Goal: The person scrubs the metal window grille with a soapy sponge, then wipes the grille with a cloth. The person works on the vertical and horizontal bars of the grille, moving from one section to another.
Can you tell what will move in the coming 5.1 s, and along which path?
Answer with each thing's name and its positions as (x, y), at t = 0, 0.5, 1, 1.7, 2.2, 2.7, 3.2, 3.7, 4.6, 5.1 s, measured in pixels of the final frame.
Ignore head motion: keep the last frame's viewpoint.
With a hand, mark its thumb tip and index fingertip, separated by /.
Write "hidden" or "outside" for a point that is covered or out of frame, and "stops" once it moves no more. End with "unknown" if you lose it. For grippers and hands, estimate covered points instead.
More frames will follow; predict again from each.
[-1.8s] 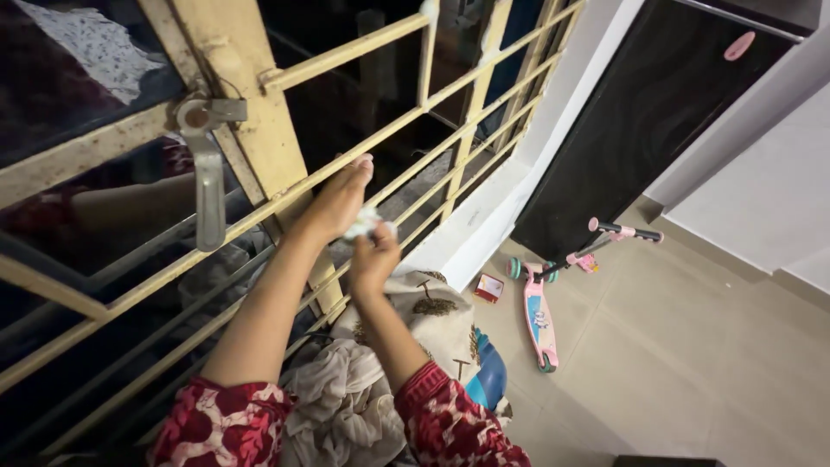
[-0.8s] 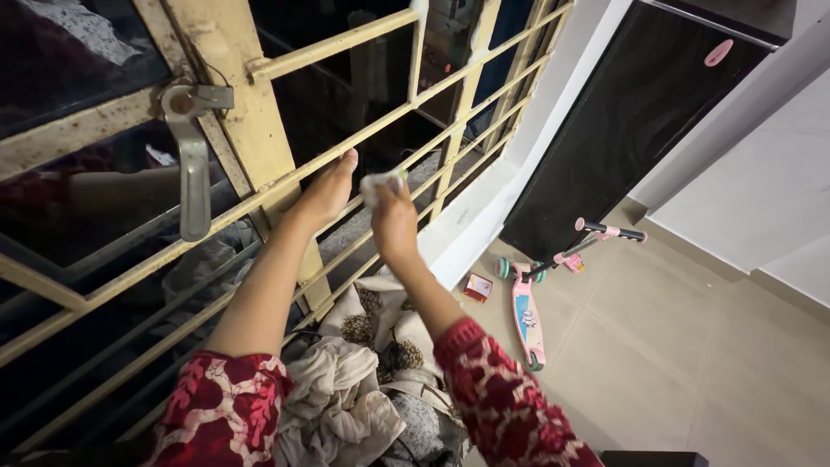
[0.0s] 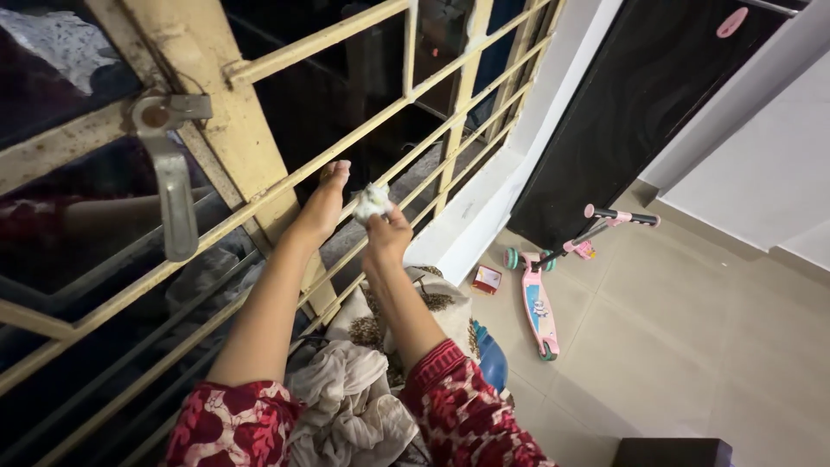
soapy green sponge: (372, 202) (329, 244) (383, 217) (330, 242) (331, 247) (330, 252) (325, 251) (335, 264) (400, 218) (389, 226)
left hand: (340, 165)/(343, 159) (344, 150)/(343, 146) (344, 153)/(353, 154) (347, 150)/(361, 153) (355, 158)/(364, 153) (348, 154)/(362, 154) (338, 153)/(355, 156) (349, 167)/(355, 165) (389, 232)/(390, 221) (370, 224)/(360, 223)
right hand: (366, 216)/(371, 198) (326, 261)/(324, 243) (383, 226)/(390, 211) (329, 250)/(327, 230) (330, 263)/(328, 243) (328, 262)/(326, 245) (318, 264)/(316, 248) (352, 273)/(348, 258) (390, 233)/(383, 225) (383, 245)/(382, 233)

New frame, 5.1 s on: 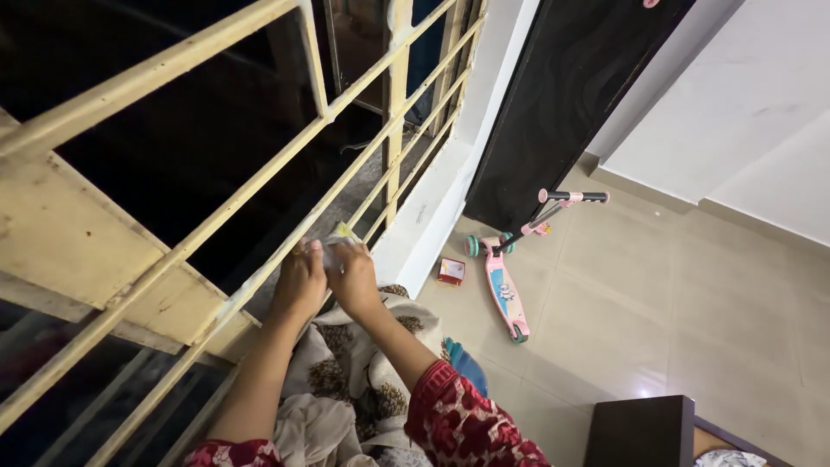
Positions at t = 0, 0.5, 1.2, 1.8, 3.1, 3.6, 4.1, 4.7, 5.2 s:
soapy green sponge: (338, 241) (390, 180) (338, 238) (387, 184) (372, 216) (390, 198) (386, 225) (379, 274) (332, 295)
left hand: (316, 244)/(307, 241) (304, 240)/(301, 246) (307, 243)/(306, 250) (310, 242)/(303, 246) (328, 253)/(309, 254) (312, 245)/(314, 243) (327, 232)/(321, 216) (318, 248)/(314, 241) (321, 235)/(318, 234)
right hand: (335, 263)/(332, 250) (379, 184)/(400, 171) (349, 251)/(333, 247) (394, 190)/(383, 187) (376, 220)/(366, 234) (393, 202)/(384, 211) (300, 309)/(288, 308) (377, 288)/(385, 266) (331, 302)/(334, 284)

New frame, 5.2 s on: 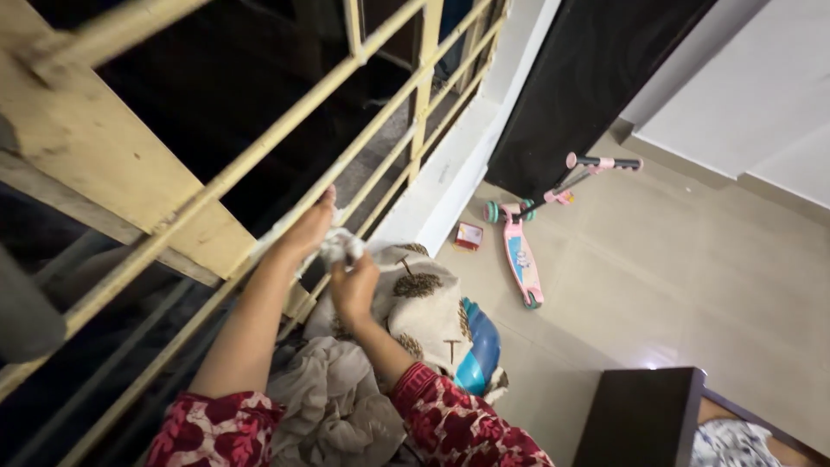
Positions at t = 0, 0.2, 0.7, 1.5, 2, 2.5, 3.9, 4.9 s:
soapy green sponge: (340, 246) (340, 245) (338, 251) (370, 237) (320, 267) (338, 249) (410, 207) (395, 223)
left hand: (330, 182)/(328, 184) (332, 178)/(331, 203) (328, 180)/(324, 177) (331, 179)/(342, 206) (330, 180)/(335, 193) (329, 184)/(332, 200) (333, 195)/(322, 194) (357, 201)/(338, 224)
right hand: (338, 254)/(343, 235) (338, 255)/(345, 237) (335, 260)/(337, 246) (372, 242)/(381, 238) (314, 274)/(319, 257) (331, 260)/(339, 248) (405, 212)/(417, 204) (344, 267)/(341, 255)

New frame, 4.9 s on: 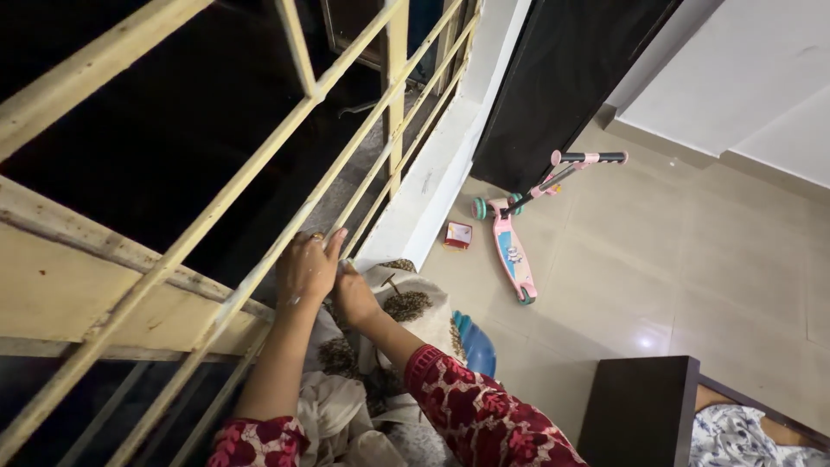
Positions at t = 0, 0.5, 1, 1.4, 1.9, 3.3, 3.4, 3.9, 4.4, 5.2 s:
soapy green sponge: (385, 241) (378, 250) (398, 203) (419, 184) (392, 155) (419, 212) (415, 219) (359, 163) (358, 139) (355, 138)
left hand: (341, 229)/(325, 252) (339, 218)/(316, 245) (326, 224)/(294, 244) (308, 217)/(264, 235) (235, 249)/(232, 273) (378, 219)/(360, 237) (383, 222)/(364, 239) (389, 223)/(371, 246) (375, 210)/(358, 231) (359, 193)/(343, 217)
right hand: (337, 289)/(332, 277) (373, 271)/(374, 251) (405, 219)/(398, 216) (422, 191)/(415, 196) (398, 159)/(389, 165) (445, 191)/(430, 193) (433, 191)/(425, 196) (382, 165)/(377, 167) (374, 144)/(366, 146) (371, 148)/(363, 149)

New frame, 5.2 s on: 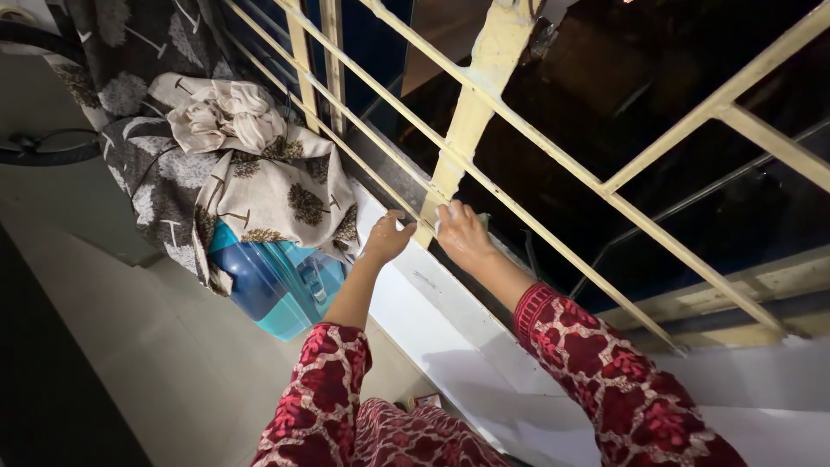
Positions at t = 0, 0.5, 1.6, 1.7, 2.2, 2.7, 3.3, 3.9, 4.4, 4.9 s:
soapy green sponge: (459, 218) (425, 179) (403, 182) (416, 189) (429, 193) (416, 181) (406, 170) (372, 232) (423, 204) (454, 209)
left hand: (414, 225)/(400, 213) (386, 225)/(371, 214) (363, 189)/(364, 185) (362, 194)/(364, 188) (366, 195)/(367, 189) (333, 200)/(333, 197) (353, 191)/(349, 184) (363, 241)/(357, 225) (399, 204)/(387, 197) (443, 225)/(440, 211)
right hand: (448, 232)/(449, 226) (412, 196)/(415, 191) (398, 201)/(403, 196) (415, 209)/(419, 205) (418, 212)/(424, 208) (406, 202)/(410, 201) (402, 189)/(405, 188) (376, 235)/(375, 222) (448, 216)/(449, 210) (457, 204)/(458, 199)

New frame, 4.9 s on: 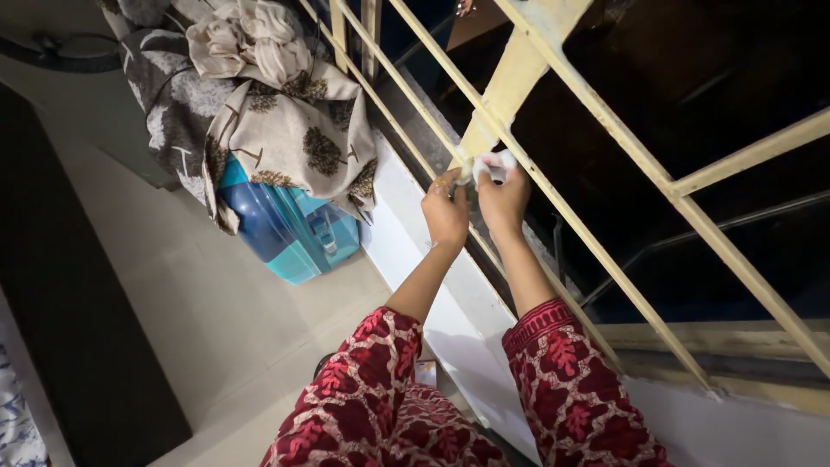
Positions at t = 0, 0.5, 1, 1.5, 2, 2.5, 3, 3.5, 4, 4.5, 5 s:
soapy green sponge: (475, 170) (470, 164) (463, 154) (472, 160) (415, 172) (431, 155) (403, 114) (369, 71) (396, 116) (403, 128) (367, 77)
left hand: (459, 186)/(459, 170) (448, 161)/(443, 148) (435, 149)/(434, 132) (444, 145)/(442, 133) (401, 177)/(400, 165) (395, 159)/(382, 145) (358, 142)/(349, 125) (333, 125)/(328, 106) (351, 131)/(346, 110) (363, 133)/(361, 113) (335, 121)/(335, 98)
right hand: (479, 165)/(481, 160) (477, 167)/(480, 163) (484, 161)/(481, 164) (504, 160)/(486, 169) (421, 184)/(431, 154) (434, 178)/(434, 176) (403, 114)/(408, 117) (368, 66)/(373, 70) (390, 131)/(401, 125) (406, 137)/(404, 134) (368, 85)/(367, 87)

